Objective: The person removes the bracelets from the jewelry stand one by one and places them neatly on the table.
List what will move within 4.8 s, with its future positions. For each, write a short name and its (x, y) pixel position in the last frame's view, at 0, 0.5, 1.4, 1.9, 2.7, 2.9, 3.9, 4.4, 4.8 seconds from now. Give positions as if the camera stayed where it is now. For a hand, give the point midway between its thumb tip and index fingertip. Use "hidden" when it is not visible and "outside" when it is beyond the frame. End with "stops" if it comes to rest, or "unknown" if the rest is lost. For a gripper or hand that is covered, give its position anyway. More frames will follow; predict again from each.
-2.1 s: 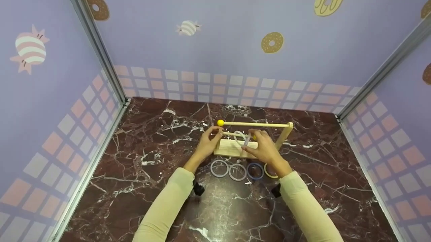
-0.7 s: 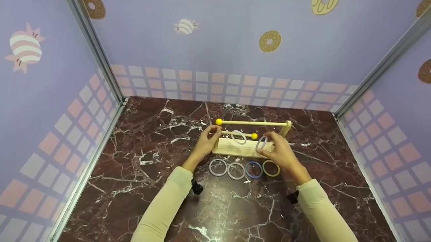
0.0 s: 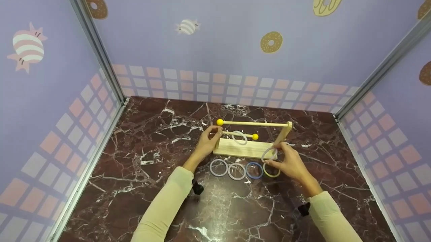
pale lavender bracelet: (269, 155) (288, 161) (289, 167) stops
right hand: (267, 152) (285, 159) (287, 164) (286, 164) (283, 159) (278, 156) (244, 141) (238, 139) (240, 138)

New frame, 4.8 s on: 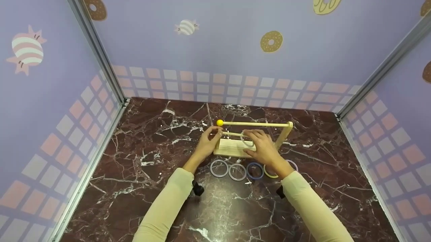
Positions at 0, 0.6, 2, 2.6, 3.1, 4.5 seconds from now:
white bracelet: (247, 140) (252, 142) (260, 146) (272, 149) (278, 151) (287, 154)
right hand: (241, 138) (246, 138) (256, 143) (268, 146) (273, 148) (284, 151)

